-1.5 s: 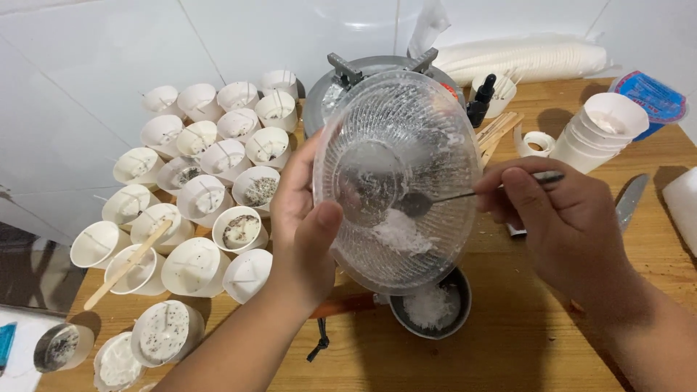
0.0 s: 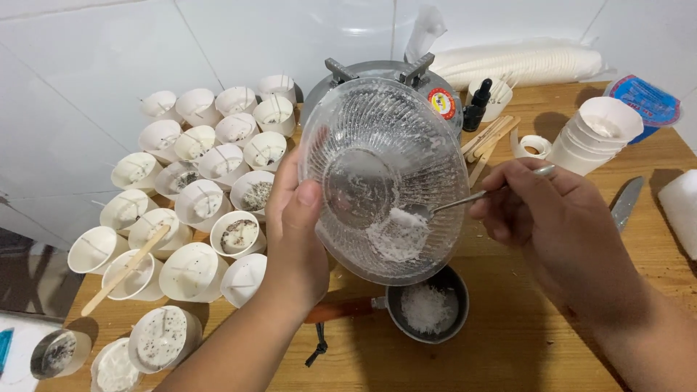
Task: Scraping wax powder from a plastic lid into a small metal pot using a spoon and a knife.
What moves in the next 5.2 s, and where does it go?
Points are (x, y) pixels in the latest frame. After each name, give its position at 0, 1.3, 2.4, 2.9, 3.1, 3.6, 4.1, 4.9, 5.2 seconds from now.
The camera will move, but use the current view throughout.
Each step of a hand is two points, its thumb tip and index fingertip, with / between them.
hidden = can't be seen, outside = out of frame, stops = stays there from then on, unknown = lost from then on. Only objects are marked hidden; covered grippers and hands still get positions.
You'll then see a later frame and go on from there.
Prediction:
clear ribbed plastic bowl-shaped lid: (381, 181) (361, 165) (358, 161) (361, 159) (361, 164) (403, 181) (409, 192) (397, 185) (387, 178)
metal spoon: (468, 198) (486, 233) (477, 267) (478, 266) (468, 272) (472, 219) (482, 215) (472, 243) (485, 222)
left hand: (313, 185)/(323, 126) (289, 166)/(300, 116) (283, 163)/(300, 112) (282, 165)/(303, 111) (284, 170)/(300, 115) (321, 206)/(339, 129) (327, 220)/(352, 131) (317, 207)/(338, 132) (289, 190)/(317, 122)
right hand: (510, 164)/(494, 189) (516, 181)/(508, 212) (534, 251)/(502, 273) (534, 254)/(503, 274) (531, 272)/(500, 284) (541, 256)/(495, 241) (551, 240)/(506, 239) (557, 254)/(506, 275) (581, 207)/(539, 249)

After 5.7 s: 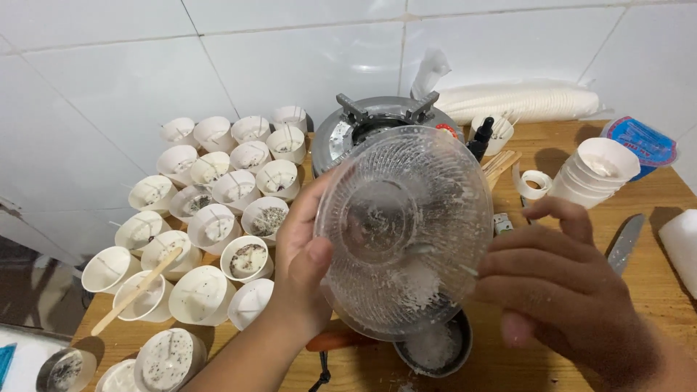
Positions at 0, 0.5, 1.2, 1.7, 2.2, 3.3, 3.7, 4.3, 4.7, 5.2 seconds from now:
clear ribbed plastic bowl-shaped lid: (402, 232) (403, 234) (399, 232) (402, 234) (404, 236) (383, 221) (387, 222) (376, 217) (380, 219) (372, 215)
metal spoon: (466, 270) (459, 285) (450, 282) (455, 294) (476, 279) (470, 252) (486, 234) (484, 234) (483, 234) (469, 246)
left hand: (326, 239)/(352, 169) (334, 238)/(357, 169) (319, 236)/(348, 168) (321, 238)/(349, 173) (326, 246)/(361, 174) (309, 216)/(325, 158) (307, 225)/(335, 163) (286, 228)/(317, 156) (292, 229)/(318, 154) (297, 211)/(310, 161)
right hand: (505, 334)/(476, 293) (495, 351)/(470, 310) (509, 317)/(466, 300) (515, 325)/(470, 315) (533, 305)/(488, 307) (495, 311)/(474, 277) (519, 290)/(489, 260) (508, 308)/(488, 281) (523, 294)/(503, 274) (511, 221)/(482, 266)

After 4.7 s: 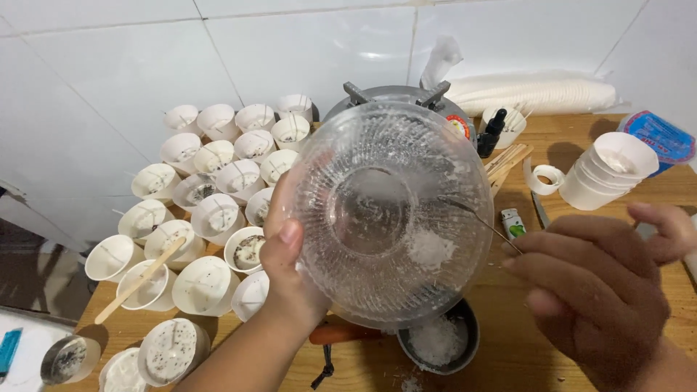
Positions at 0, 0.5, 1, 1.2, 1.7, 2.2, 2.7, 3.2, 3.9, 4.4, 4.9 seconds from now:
clear ribbed plastic bowl-shaped lid: (390, 215) (381, 210) (391, 215) (397, 221) (398, 219) (367, 198) (371, 202) (373, 197) (359, 171) (341, 221) (352, 223)
metal spoon: (495, 232) (479, 243) (455, 259) (470, 247) (502, 223) (500, 266) (501, 273) (487, 311) (475, 300) (464, 270) (477, 260)
small metal pot with wooden handle: (438, 339) (438, 339) (438, 339) (438, 339) (438, 339) (438, 339) (438, 339) (438, 339) (438, 339) (446, 339) (480, 326)
left hand: (299, 224)/(326, 146) (304, 205)/(317, 153) (340, 208)/(340, 165) (335, 216)/(349, 164) (329, 214)/(351, 163) (301, 195)/(321, 154) (304, 198)/(321, 151) (296, 190)/(325, 147) (251, 155)/(341, 154) (240, 204)/(307, 192) (266, 212)/(324, 215)
right hand: (537, 295)/(514, 274) (525, 219)/(491, 264) (485, 222)/(471, 257) (507, 209)/(490, 244) (564, 187)/(537, 222) (569, 190)/(539, 252) (598, 235)/(529, 264) (568, 345)/(513, 325) (508, 272)/(503, 284) (449, 296)/(424, 285) (468, 286)/(448, 293)

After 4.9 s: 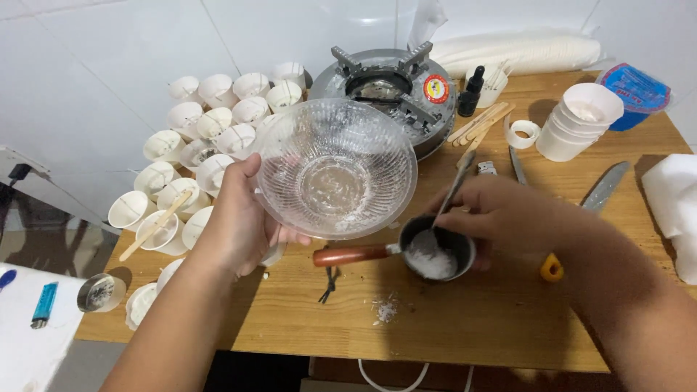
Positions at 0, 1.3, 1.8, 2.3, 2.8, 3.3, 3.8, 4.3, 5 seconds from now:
clear ribbed plastic bowl-shaped lid: (334, 171) (323, 224) (356, 260) (345, 256) (337, 256) (324, 273) (327, 281) (320, 296) (350, 368)
metal spoon: (446, 203) (525, 126) outside (379, 18) (359, 38) (373, 37) (381, 37) (376, 35) (373, 64)
small metal pot with wooden handle: (437, 248) (500, 170) (423, 67) (388, 76) (388, 83) (386, 81) (384, 80) stops
knife with yellow handle: (596, 200) (596, 200) (596, 200) (596, 200) (596, 200) (596, 200) (596, 200) (596, 200) (580, 231)
left hand: (256, 160)/(311, 166) (249, 226)/(297, 210) (262, 246)/(289, 243) (255, 245)/(272, 237) (245, 240)/(268, 235) (236, 250)/(289, 259) (234, 248)/(298, 257) (223, 266)/(277, 268) (259, 322)/(322, 327)
right hand: (437, 225)/(422, 234) (508, 144)/(508, 170) (432, 41)/(423, 54) (381, 49)/(382, 55) (376, 55)/(369, 57) (386, 54)/(382, 56) (392, 55)/(388, 64) (393, 39)/(397, 44) (562, 247)/(591, 256)

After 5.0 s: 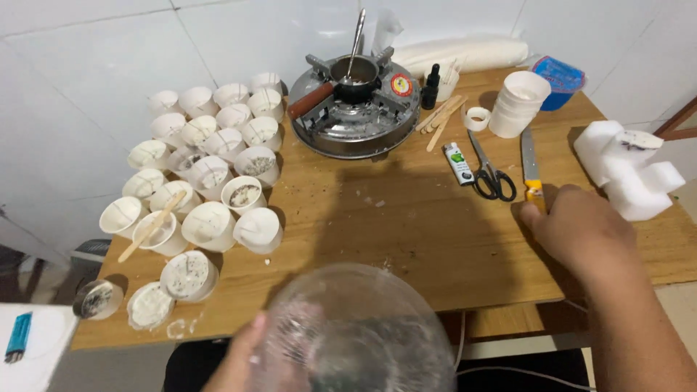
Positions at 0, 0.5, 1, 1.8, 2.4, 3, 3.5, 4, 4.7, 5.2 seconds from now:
clear ribbed plastic bowl-shaped lid: (354, 343) (399, 370) (408, 374) (406, 381) (406, 379) (404, 378) (403, 378) (423, 366) (386, 204) (403, 219)
knife with yellow handle: (533, 183) (549, 175) (446, 241) (447, 281) (468, 294) (434, 279) (477, 302) (521, 276) (467, 194) (486, 207)
left hand: (261, 311)/(321, 311) (325, 348)/(369, 337) (341, 345)/(371, 356) (332, 338)/(376, 342) (332, 337)/(377, 332) (328, 341)/(368, 336) (326, 340)/(366, 348) (360, 302)/(411, 271) (313, 194)/(334, 181) (336, 202)/(349, 212)
right hand: (521, 203)/(545, 211) (576, 224)/(561, 196) (483, 256)/(464, 235) (480, 287)/(468, 282) (504, 303)/(507, 306) (466, 287)/(461, 293) (514, 309)/(520, 310) (554, 274)/(534, 264) (492, 215)/(488, 190) (445, 161)/(448, 167)

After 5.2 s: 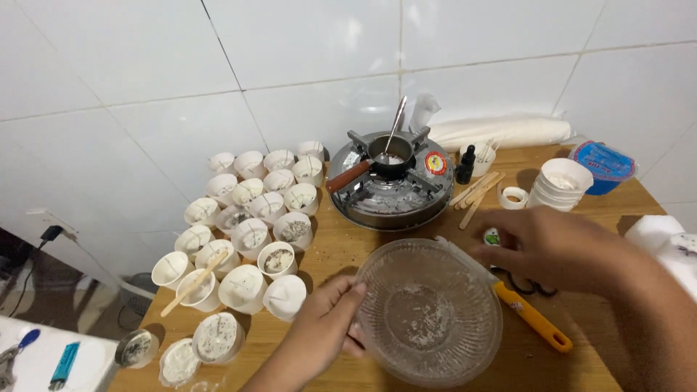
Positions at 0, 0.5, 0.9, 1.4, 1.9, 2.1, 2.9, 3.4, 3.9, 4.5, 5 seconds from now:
clear ribbed plastic bowl-shaped lid: (428, 311) (421, 309) (428, 300) (459, 269) (481, 249) (477, 229) (466, 211) (456, 221) (450, 214) (406, 206) (407, 207)
metal spoon: (394, 127) (394, 127) (388, 126) (379, 124) (362, 200) (390, 271) (497, 326) (489, 307) stops
small metal pot with wooden handle: (389, 156) (389, 156) (385, 149) (379, 139) (343, 249) (372, 303) (463, 338) (455, 321) stops
left hand: (363, 287)/(375, 296) (360, 185)/(340, 156) unknown
right hand: (474, 255)/(478, 259) (451, 265)/(457, 267) (456, 257)/(455, 263) (492, 225)/(487, 228) (519, 208)/(506, 211) (524, 199)/(512, 198) (521, 189)/(517, 190) (513, 194)/(511, 196) (514, 195)/(508, 196) (553, 325)/(501, 290) (509, 325)/(515, 317)

